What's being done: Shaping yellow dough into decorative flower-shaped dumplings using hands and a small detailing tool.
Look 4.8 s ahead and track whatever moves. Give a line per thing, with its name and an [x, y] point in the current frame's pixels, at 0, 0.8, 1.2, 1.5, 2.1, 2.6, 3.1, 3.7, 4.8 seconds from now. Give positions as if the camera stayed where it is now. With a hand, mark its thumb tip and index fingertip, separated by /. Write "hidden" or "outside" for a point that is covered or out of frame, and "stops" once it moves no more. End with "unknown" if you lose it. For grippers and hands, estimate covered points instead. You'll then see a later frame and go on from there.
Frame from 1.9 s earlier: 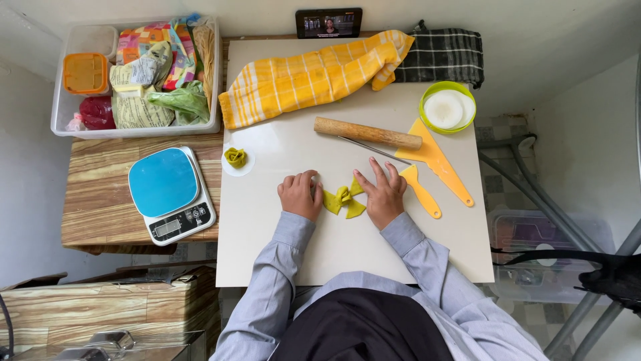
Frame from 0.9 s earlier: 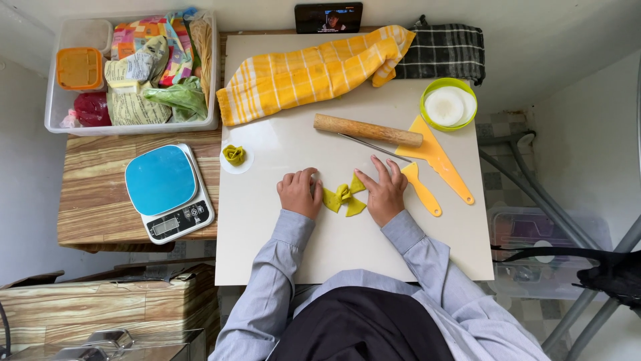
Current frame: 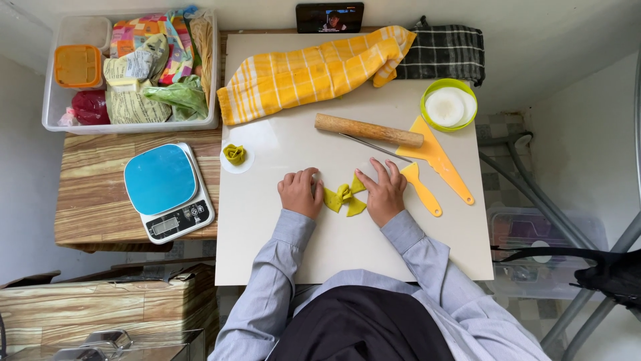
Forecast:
right hand: [374, 186]/[355, 173] [372, 186]/[354, 181] [366, 188]/[351, 187] [365, 189]/[352, 189] [366, 188]/[353, 189] [375, 188]/[360, 189] [369, 193]/[351, 190] [373, 190]/[355, 185] [358, 196]/[349, 182]

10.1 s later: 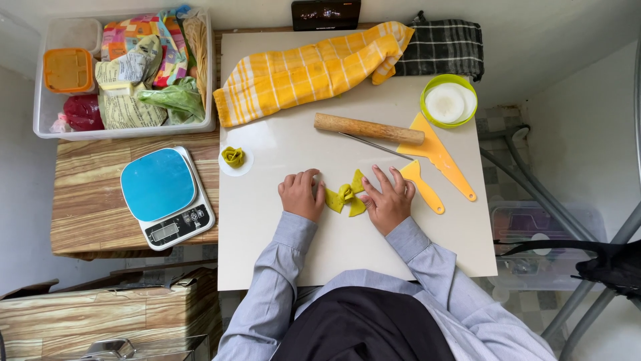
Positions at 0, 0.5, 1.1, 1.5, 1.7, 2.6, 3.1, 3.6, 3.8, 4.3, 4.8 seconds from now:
right hand: [360, 196]/[363, 182] [361, 201]/[362, 192] [358, 203]/[358, 192] [356, 204]/[355, 191] [356, 207]/[353, 190] [353, 207]/[351, 184] [357, 205]/[359, 184] [362, 199]/[364, 186] [362, 199]/[364, 185] [362, 193]/[361, 176] [414, 190]/[428, 171]

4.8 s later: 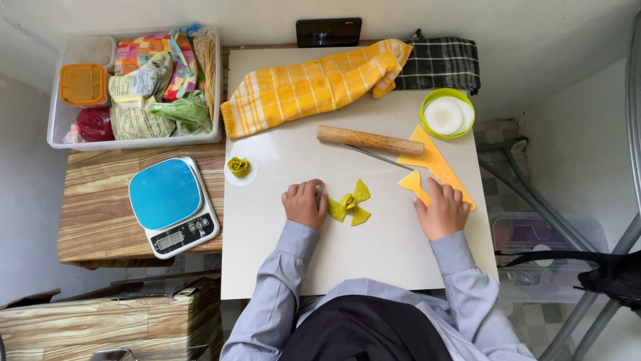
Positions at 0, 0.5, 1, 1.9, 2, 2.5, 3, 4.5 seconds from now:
small yellow plastic scraper: [421, 194] [423, 195] [407, 196] [392, 192] [392, 193] [377, 188] [371, 186] [403, 194]
left hand: [322, 193]/[319, 183] [323, 192]/[319, 183] [322, 192]/[320, 183] [322, 192]/[320, 183] [322, 192]/[320, 183] [322, 192]/[320, 184] [349, 184]/[354, 171] [355, 191]/[356, 187]
right hand: [416, 200]/[429, 182] [423, 201]/[427, 196] [406, 197]/[409, 196] [392, 194]/[393, 194] [390, 194]/[392, 195] [377, 187]/[378, 188] [368, 185]/[369, 183] [400, 197]/[404, 181]

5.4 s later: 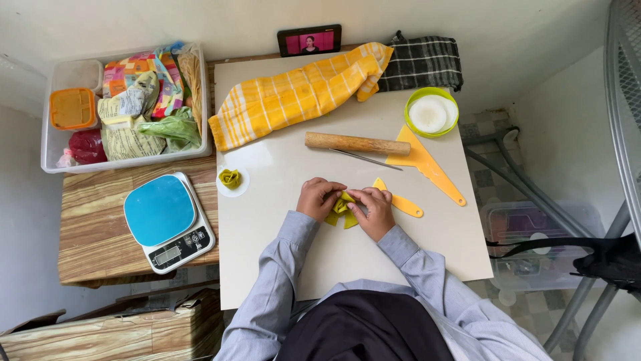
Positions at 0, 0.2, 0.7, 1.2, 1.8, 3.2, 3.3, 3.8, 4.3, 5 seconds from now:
left hand: [339, 192]/[343, 188] [337, 191]/[342, 187] [337, 194]/[342, 186] [337, 194]/[343, 185] [328, 197]/[339, 185] [326, 215]/[336, 192] [326, 215]/[336, 192] [327, 213]/[336, 200] stops

